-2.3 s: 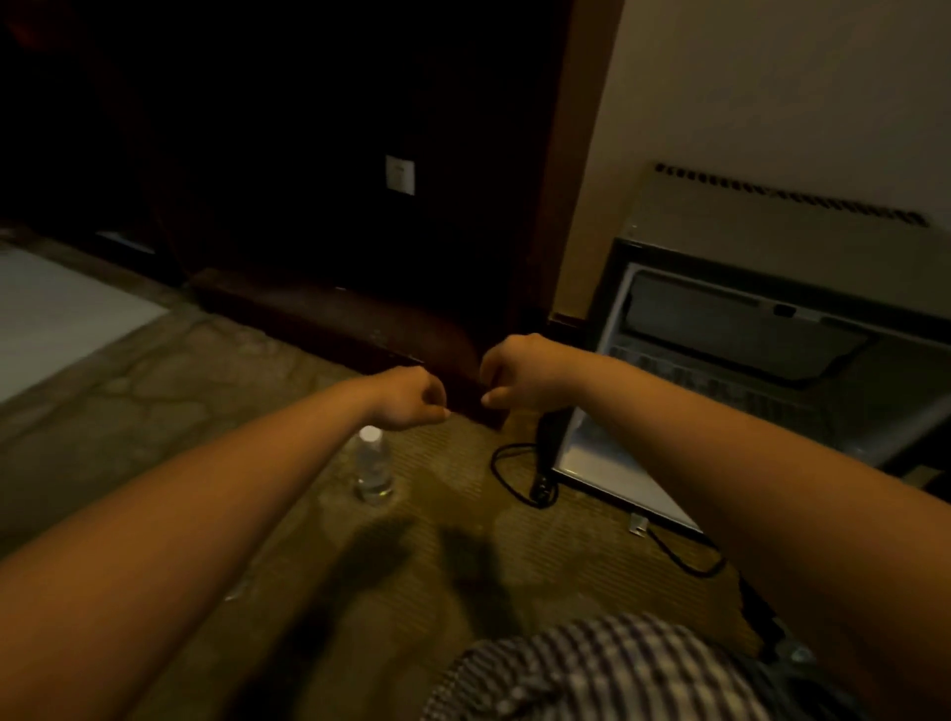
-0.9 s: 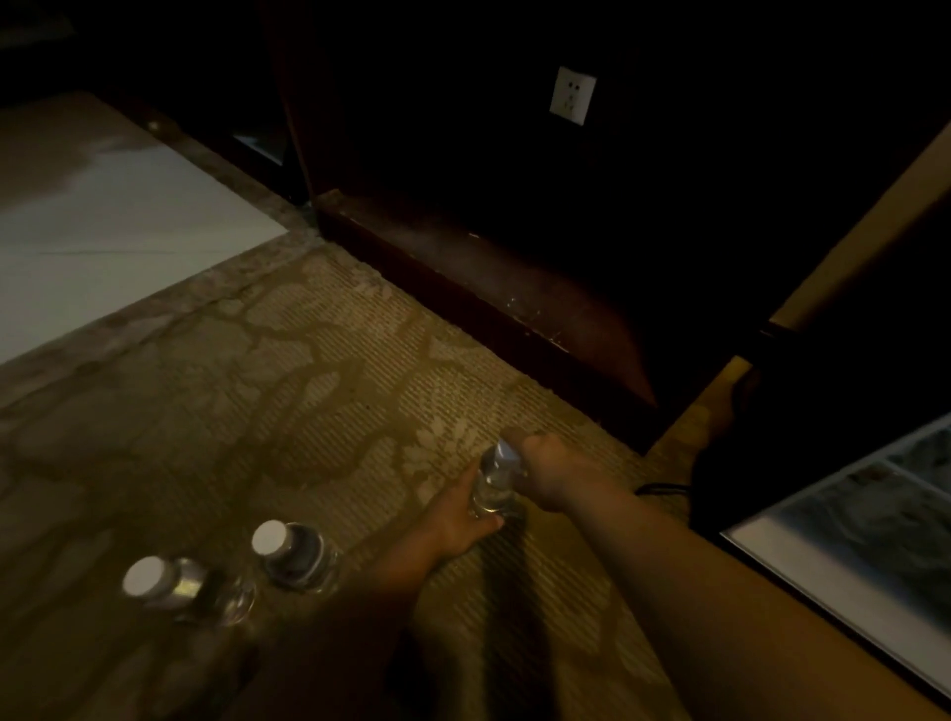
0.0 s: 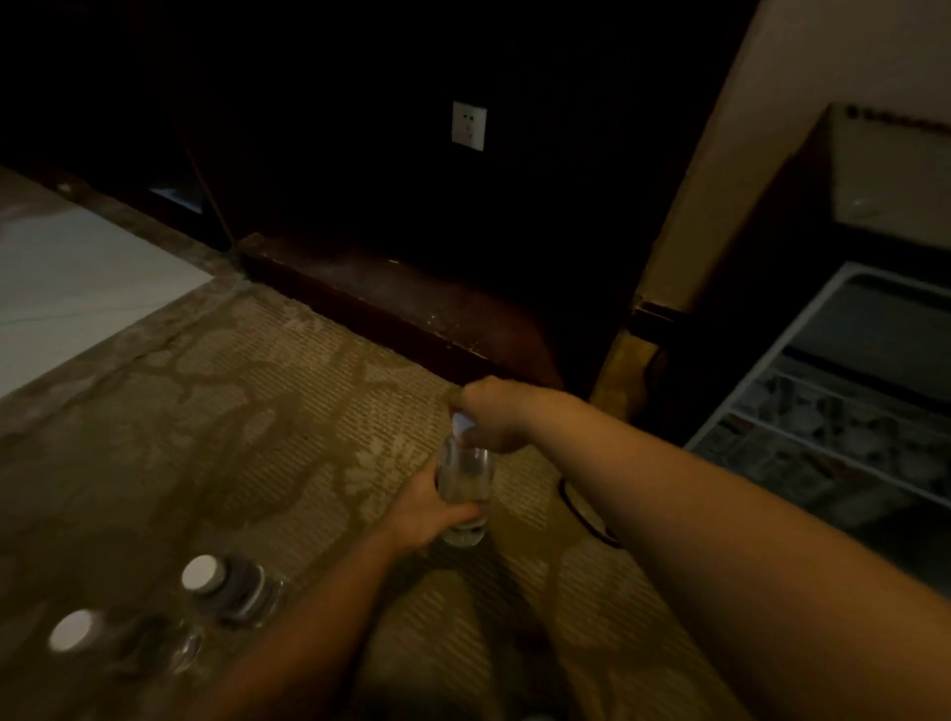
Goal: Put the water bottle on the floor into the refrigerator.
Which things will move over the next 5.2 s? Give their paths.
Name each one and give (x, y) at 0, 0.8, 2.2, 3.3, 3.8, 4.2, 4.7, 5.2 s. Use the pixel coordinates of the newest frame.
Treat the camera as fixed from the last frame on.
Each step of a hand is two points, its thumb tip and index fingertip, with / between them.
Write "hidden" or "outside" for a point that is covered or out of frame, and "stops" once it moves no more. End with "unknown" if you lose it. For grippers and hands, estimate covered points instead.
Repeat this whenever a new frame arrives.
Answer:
clear water bottle with white cap: (465, 483) (815, 479) outside (924, 561) (939, 524) (950, 496) (950, 496) hidden
left hand: (487, 510)/(471, 457) (845, 544)/(805, 484) outside (898, 543)/(904, 564) unknown
right hand: (458, 431)/(455, 421) (929, 415)/(900, 387) outside (940, 555)/outside unknown

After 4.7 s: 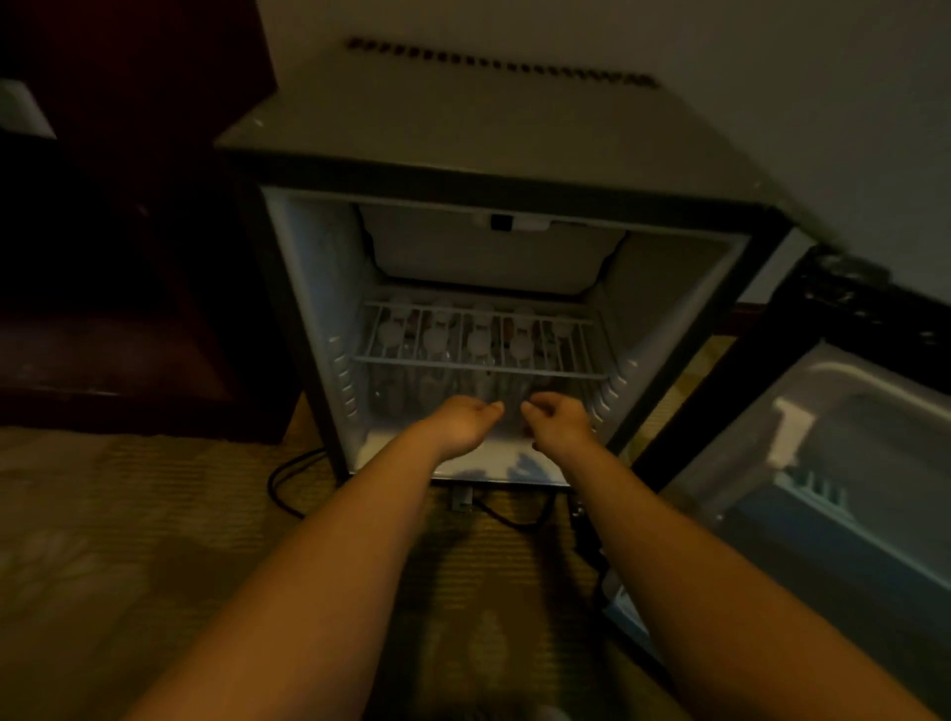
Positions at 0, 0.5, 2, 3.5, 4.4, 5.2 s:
clear water bottle with white cap: hidden hidden outside outside (606, 508) (540, 453)
left hand: (504, 404)/(501, 428) (322, 358)/(306, 354) outside outside (669, 511)/(612, 491) (535, 452)/(527, 441)
right hand: (519, 405)/(524, 402) (360, 361)/(376, 345) outside outside (615, 405)/(627, 382) (539, 415)/(553, 410)

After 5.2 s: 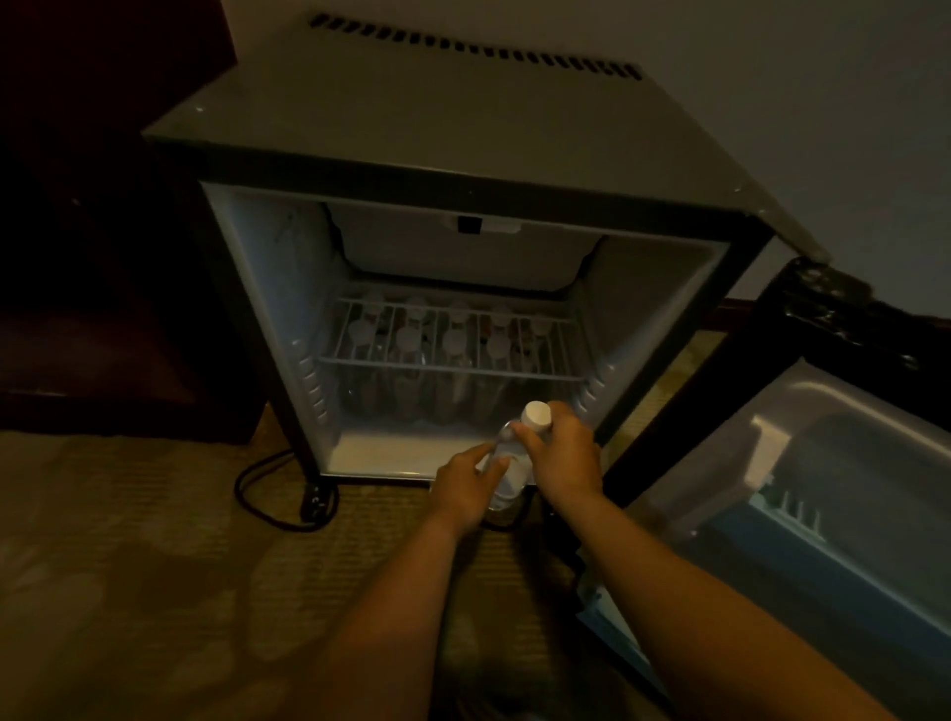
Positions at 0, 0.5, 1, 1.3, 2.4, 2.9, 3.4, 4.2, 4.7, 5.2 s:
clear water bottle with white cap: (514, 458) (518, 423) (530, 396) (535, 386) hidden hidden hidden hidden hidden hidden
left hand: (509, 457)/(502, 444) (499, 435)/(502, 424) (507, 426)/(516, 431) (515, 414)/(518, 419) (408, 396)/(403, 423) outside unknown
right hand: (513, 420)/(528, 415) (517, 402)/(533, 396) (531, 409)/(530, 418) (534, 406)/(531, 404) (453, 382)/(449, 381) outside unknown

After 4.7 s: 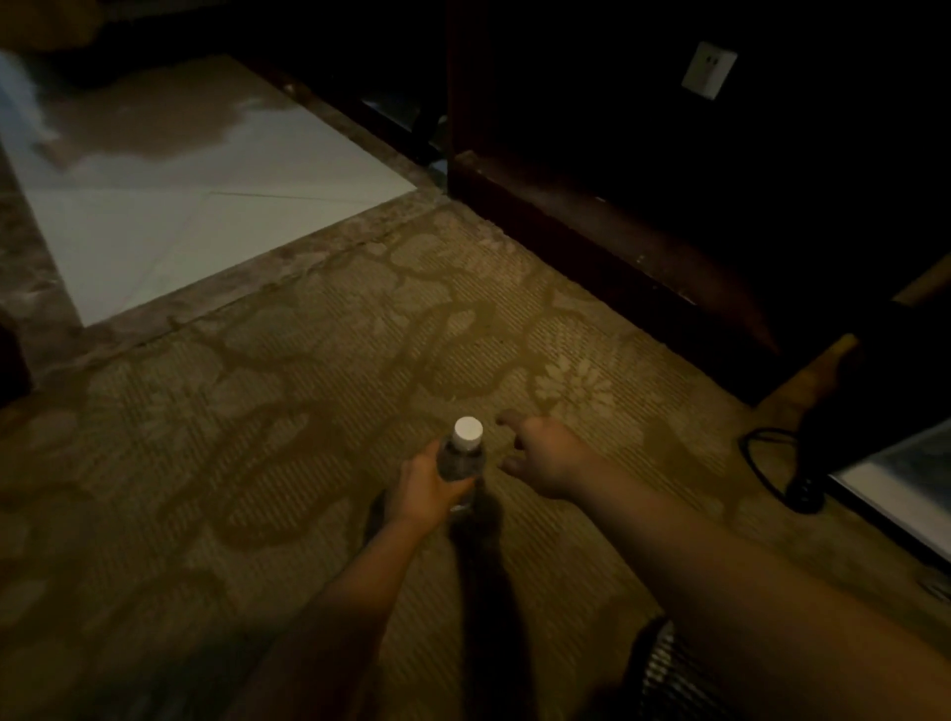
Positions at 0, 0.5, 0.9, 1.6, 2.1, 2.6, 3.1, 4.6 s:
clear water bottle with white cap: (462, 461) (664, 454) outside outside outside outside outside outside
left hand: (482, 478)/(456, 443) (663, 470)/(639, 418) outside outside outside outside outside unknown
right hand: (498, 459)/(496, 414) (647, 406)/(641, 374) outside unknown

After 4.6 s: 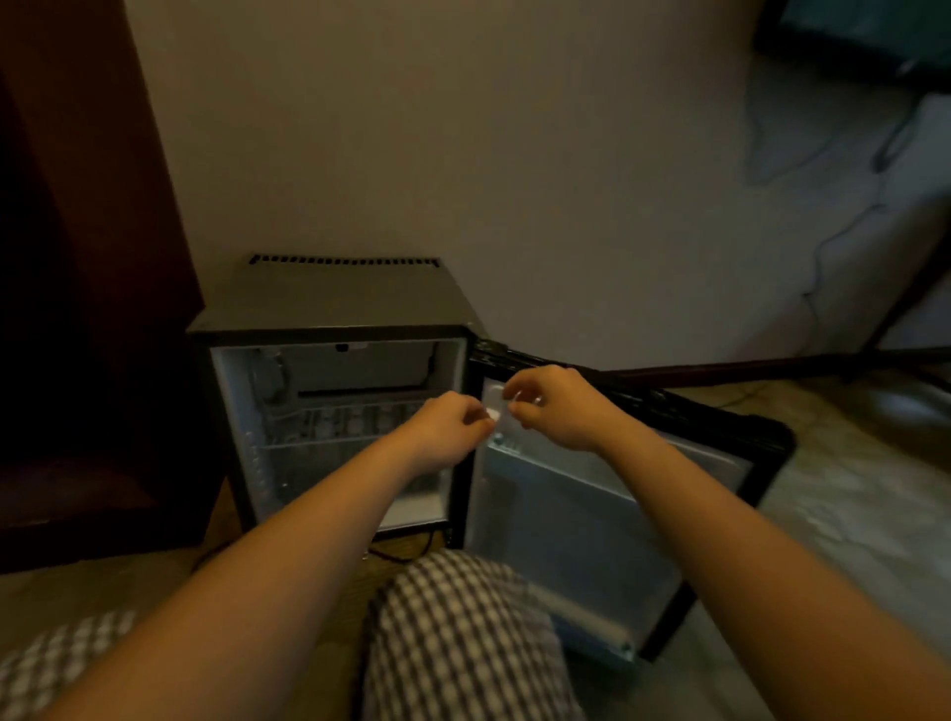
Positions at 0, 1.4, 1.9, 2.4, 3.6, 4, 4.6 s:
clear water bottle with white cap: hidden outside outside (804, 512) (327, 414) (318, 404) (313, 392)
left hand: (493, 420)/(494, 429) outside outside (779, 559)/(777, 503) (343, 437)/(342, 426) (316, 428)/(318, 419) (315, 420)/(317, 408)
right hand: (507, 403)/(499, 397) outside outside (810, 401)/(821, 414) (317, 404)/(328, 378) (307, 404)/(319, 374) (311, 384)/(326, 382)

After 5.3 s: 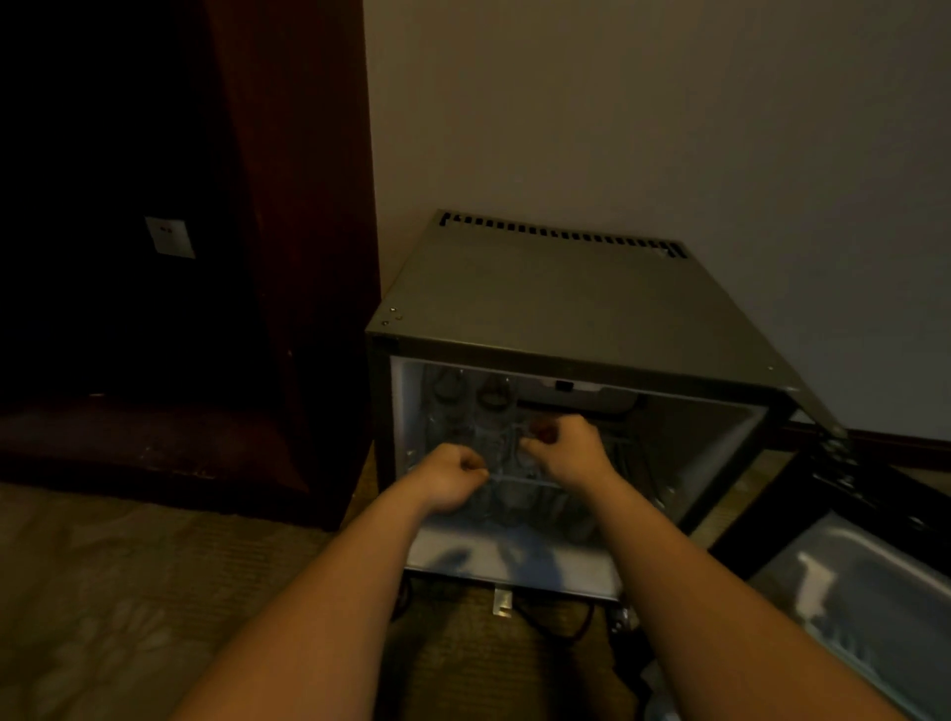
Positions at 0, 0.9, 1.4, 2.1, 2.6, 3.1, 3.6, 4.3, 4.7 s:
clear water bottle with white cap and label: outside outside outside outside outside outside outside outside (711, 598)
left hand: (484, 471)/(485, 470) outside unknown
right hand: (523, 444)/(531, 439) outside outside outside outside outside unknown

